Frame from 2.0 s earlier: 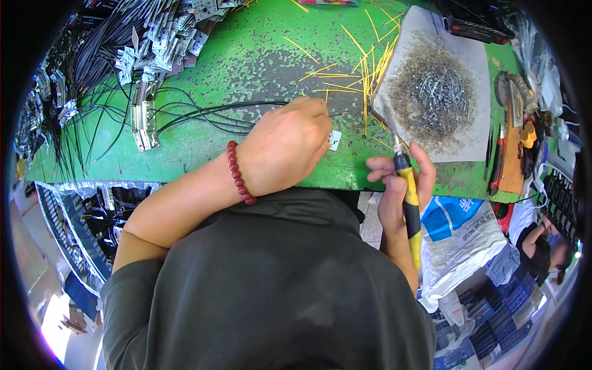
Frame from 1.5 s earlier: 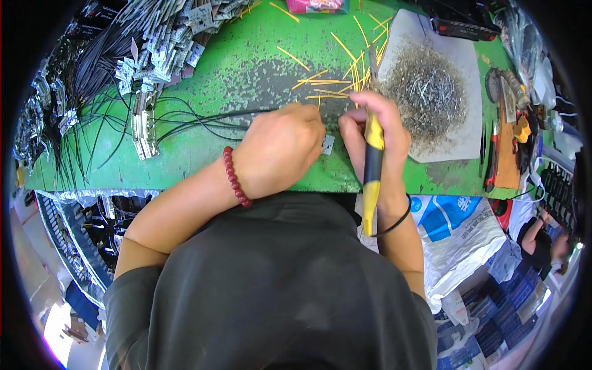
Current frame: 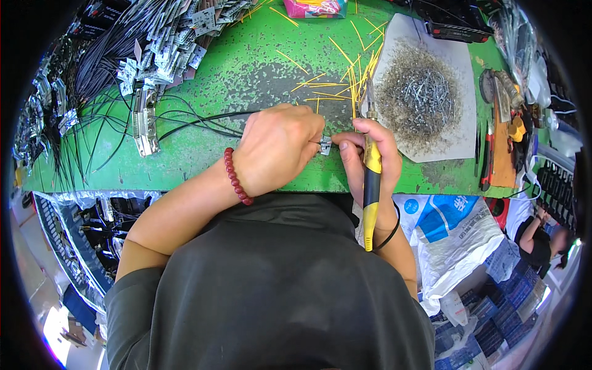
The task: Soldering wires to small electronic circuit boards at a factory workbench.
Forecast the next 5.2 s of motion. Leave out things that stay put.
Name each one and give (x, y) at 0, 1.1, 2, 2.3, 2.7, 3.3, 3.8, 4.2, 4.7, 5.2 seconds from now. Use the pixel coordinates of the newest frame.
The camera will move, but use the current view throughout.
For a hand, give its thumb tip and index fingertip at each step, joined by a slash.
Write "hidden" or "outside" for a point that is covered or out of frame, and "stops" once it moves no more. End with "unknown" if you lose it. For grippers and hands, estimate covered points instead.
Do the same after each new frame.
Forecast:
yellow and black soldering iron: (372, 166) (430, 173) (450, 178) (413, 190) (392, 194) (390, 196) (388, 196) (392, 198) (424, 187) (449, 163)
right hand: (343, 143)/(355, 120) (414, 147)/(413, 119) (438, 157)/(444, 148) (398, 184)/(403, 165) (377, 186)/(387, 179) (370, 189)/(381, 178) (366, 190)/(380, 179) (374, 191)/(386, 181) (414, 175)/(424, 169) (437, 142)/(444, 139)

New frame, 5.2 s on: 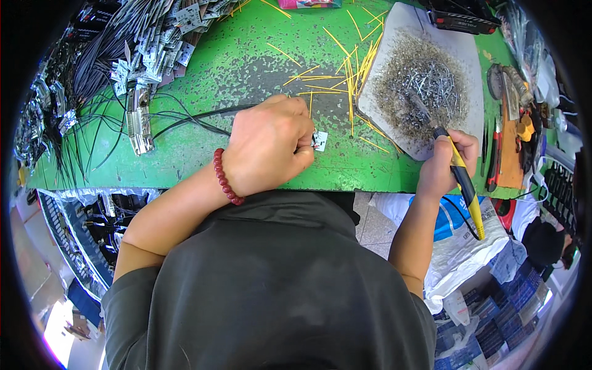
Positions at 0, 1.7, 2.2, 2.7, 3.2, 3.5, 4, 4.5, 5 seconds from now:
yellow and black soldering iron: (454, 162) (394, 197) (393, 196) (393, 191) (396, 192) (395, 191) (394, 177) (463, 140) (481, 48)
black plastic toy car shell: (462, 15) (462, 15) (462, 15) (462, 15) (462, 15) (462, 15) (462, 15) (462, 15) outside
bunch of thin black wires: (205, 117) (206, 117) (206, 117) (206, 117) (206, 117) (204, 116) (205, 120) (187, 123) (187, 123)
left hand: (302, 143)/(297, 144) (307, 142)/(298, 141) (304, 142)/(300, 138) (309, 135)/(302, 133) (310, 136)/(301, 133) (311, 135)/(301, 133) (306, 134)/(301, 130) (314, 74)/(308, 66) (245, 125)/(237, 120)
right hand: (441, 139)/(449, 136) (372, 188)/(386, 179) (374, 188)/(387, 178) (373, 182)/(387, 172) (375, 182)/(390, 172) (377, 182)/(389, 171) (371, 152)/(378, 135) (450, 103)/(456, 87) (485, 43)/(474, 26)

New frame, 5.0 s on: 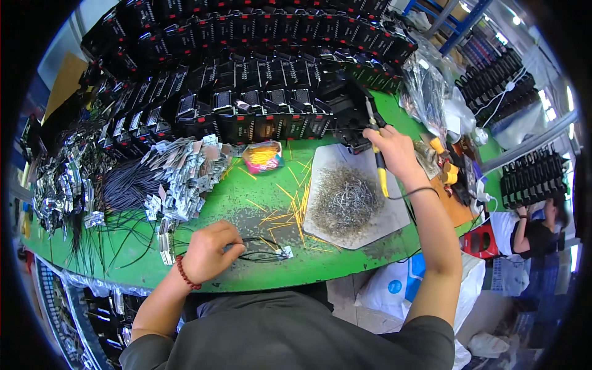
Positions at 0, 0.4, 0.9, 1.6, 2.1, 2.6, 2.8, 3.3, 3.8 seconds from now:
yellow and black soldering iron: (377, 151) (382, 234) (350, 252) (288, 185) (334, 223) (317, 254) (320, 261) stops
black plastic toy car shell: (352, 111) (358, 148) (264, 174) (259, 177) (257, 194) stops
left hand: (241, 247)/(236, 244) (304, 216)/(291, 171) (232, 196)/(249, 156) (241, 207)/(239, 204) (281, 247)/(276, 243) stops
right hand: (379, 144)/(369, 137) (369, 218)/(369, 212) (327, 240)/(335, 241) (277, 173)/(265, 158) (307, 208)/(310, 196) (295, 248)/(301, 233) (298, 250)/(304, 239) stops

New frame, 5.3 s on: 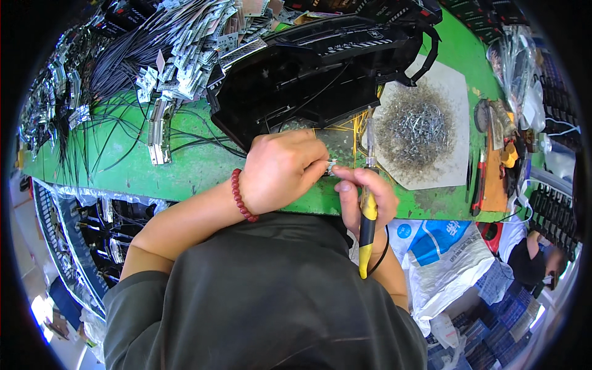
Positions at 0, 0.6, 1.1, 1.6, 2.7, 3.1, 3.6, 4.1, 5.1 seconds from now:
yellow and black soldering iron: (369, 201) (350, 182) (349, 181) (363, 185) (445, 197) (443, 205) (439, 205) (397, 214) (391, 212)
right hand: (344, 180)/(353, 172) (335, 175)/(336, 155) (335, 174)/(339, 153) (347, 169)/(359, 150) (437, 178)/(442, 174) (434, 188)/(440, 184) (429, 188)/(435, 183) (383, 203)/(390, 195) (373, 200)/(382, 193)

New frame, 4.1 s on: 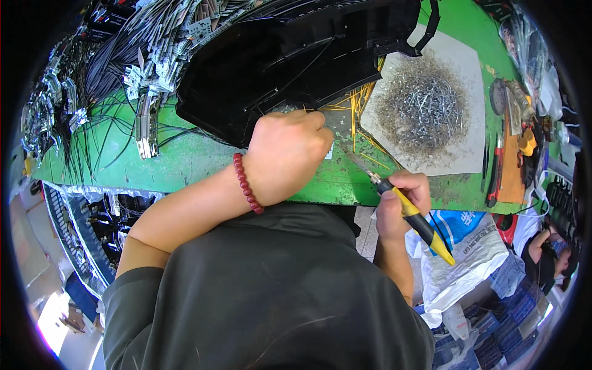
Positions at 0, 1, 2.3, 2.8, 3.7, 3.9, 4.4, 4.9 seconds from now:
yellow and black soldering iron: (402, 203) (395, 201) (390, 198) (396, 196) (349, 183) (376, 185) (396, 205) (353, 171)
right hand: (385, 192)/(395, 182) (375, 188)/(386, 180) (371, 185)/(382, 176) (381, 188)/(399, 169) (340, 184)/(331, 170) (355, 174)/(361, 158) (376, 192)/(382, 173) (338, 158)/(337, 145)

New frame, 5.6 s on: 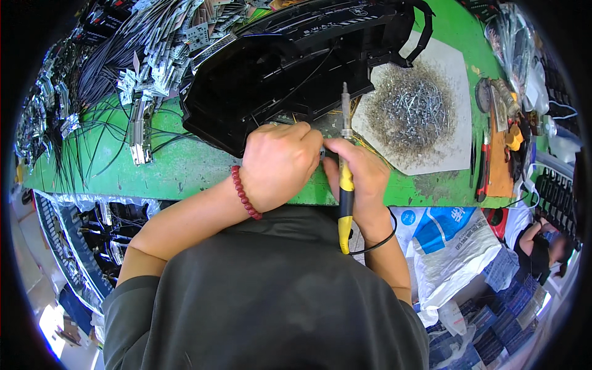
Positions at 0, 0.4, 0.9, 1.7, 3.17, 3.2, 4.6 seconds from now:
yellow and black soldering iron: (346, 174) (357, 181) (348, 184) (389, 212) (381, 208) (381, 207) (378, 188)
small square circuit board: (323, 152) (321, 150) (317, 158) (317, 159) (317, 159) (317, 159) (314, 115)
bunch of thin black wires: (176, 138) (176, 138) (176, 138) (176, 138) (176, 138) (176, 138) (191, 149)
left hand: (314, 151)/(305, 151) (309, 147)/(303, 149) (306, 153)/(299, 154) (305, 151)/(298, 153) (306, 157)/(300, 159) (306, 157)/(300, 159) (302, 125)/(308, 113)
right hand: (328, 159)/(330, 144) (339, 166)/(341, 153) (329, 174)/(328, 161) (369, 202)/(376, 178) (357, 198)/(371, 185) (358, 197)/(372, 182) (355, 166)/(363, 161)

